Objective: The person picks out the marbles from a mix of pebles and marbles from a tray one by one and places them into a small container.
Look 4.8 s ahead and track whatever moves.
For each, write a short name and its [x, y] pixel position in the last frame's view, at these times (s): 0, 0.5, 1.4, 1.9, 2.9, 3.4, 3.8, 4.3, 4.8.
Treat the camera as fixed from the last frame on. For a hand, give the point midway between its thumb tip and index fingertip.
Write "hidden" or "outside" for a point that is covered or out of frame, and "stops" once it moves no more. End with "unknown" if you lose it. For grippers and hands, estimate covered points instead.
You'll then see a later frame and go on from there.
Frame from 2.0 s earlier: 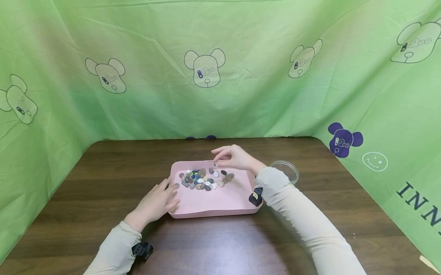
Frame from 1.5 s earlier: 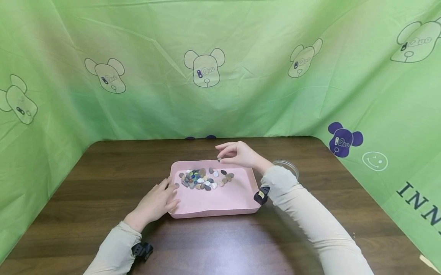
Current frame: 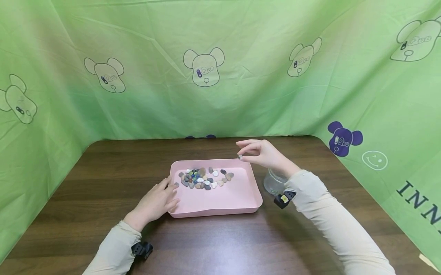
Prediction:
clear greenish glass marble: [240, 157] [248, 159] [264, 164] [270, 164] [286, 166] hidden hidden hidden hidden
right hand: [251, 157] [259, 159] [276, 164] [283, 164] [297, 167] [301, 169] [304, 169] [306, 170] [304, 166]

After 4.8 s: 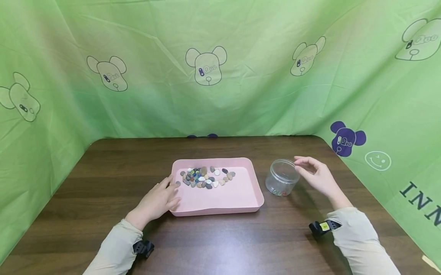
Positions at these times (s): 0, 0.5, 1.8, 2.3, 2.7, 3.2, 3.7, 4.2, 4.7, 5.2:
right hand: [307, 166] [286, 155] [227, 160] [220, 165] [215, 169] [211, 176] [208, 180] [208, 180] [208, 179] [209, 174]

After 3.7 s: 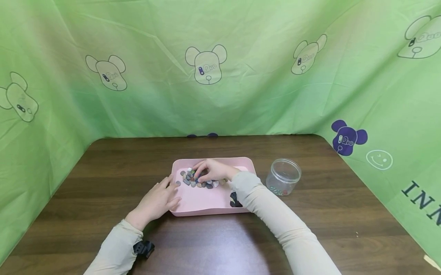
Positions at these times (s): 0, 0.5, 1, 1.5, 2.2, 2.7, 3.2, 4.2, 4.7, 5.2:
blue glass marble: [197, 179] [197, 180] [197, 178] [197, 173] [203, 168] [209, 165] [214, 162] [228, 161] [236, 161] [245, 162]
right hand: [208, 179] [208, 180] [208, 179] [209, 174] [217, 167] [222, 164] [227, 161] [240, 161] [249, 161] [256, 163]

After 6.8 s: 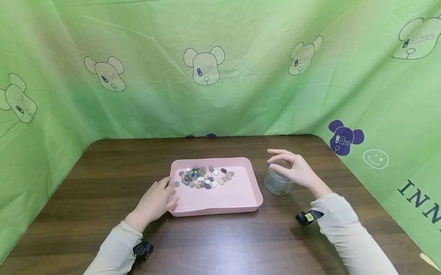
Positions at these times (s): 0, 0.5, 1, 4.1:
blue glass marble: [269, 163] [275, 164] [283, 165] hidden
right hand: [281, 164] [288, 165] [296, 166] [249, 154]

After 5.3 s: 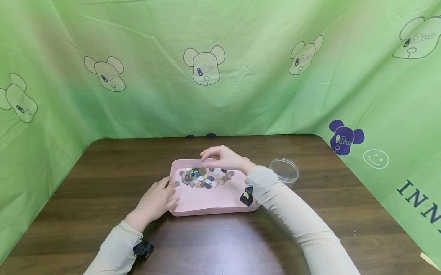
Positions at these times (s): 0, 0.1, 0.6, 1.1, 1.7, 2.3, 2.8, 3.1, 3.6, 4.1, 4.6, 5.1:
clear yellowish glass marble: hidden hidden hidden hidden [193, 177] [193, 177] [193, 174] [193, 170] [198, 165] [204, 162] [208, 158] [213, 157]
right hand: [216, 163] [214, 164] [210, 170] [207, 174] [205, 177] [205, 178] [205, 174] [206, 171] [210, 166] [217, 163] [221, 160] [227, 158]

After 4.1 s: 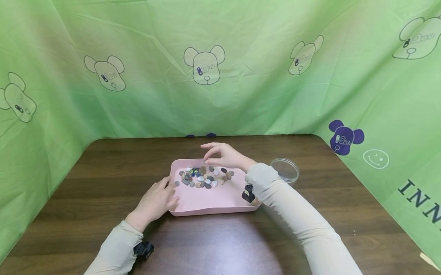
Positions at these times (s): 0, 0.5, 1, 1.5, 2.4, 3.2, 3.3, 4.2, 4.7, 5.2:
clear yellowish glass marble: [204, 161] [208, 158] [213, 156] [221, 156] [235, 154] [252, 156] [254, 156] [269, 161] [276, 164] [281, 168]
right hand: [217, 162] [221, 159] [227, 158] [233, 157] [248, 155] [264, 156] [266, 157] [283, 162] [288, 166] [293, 170]

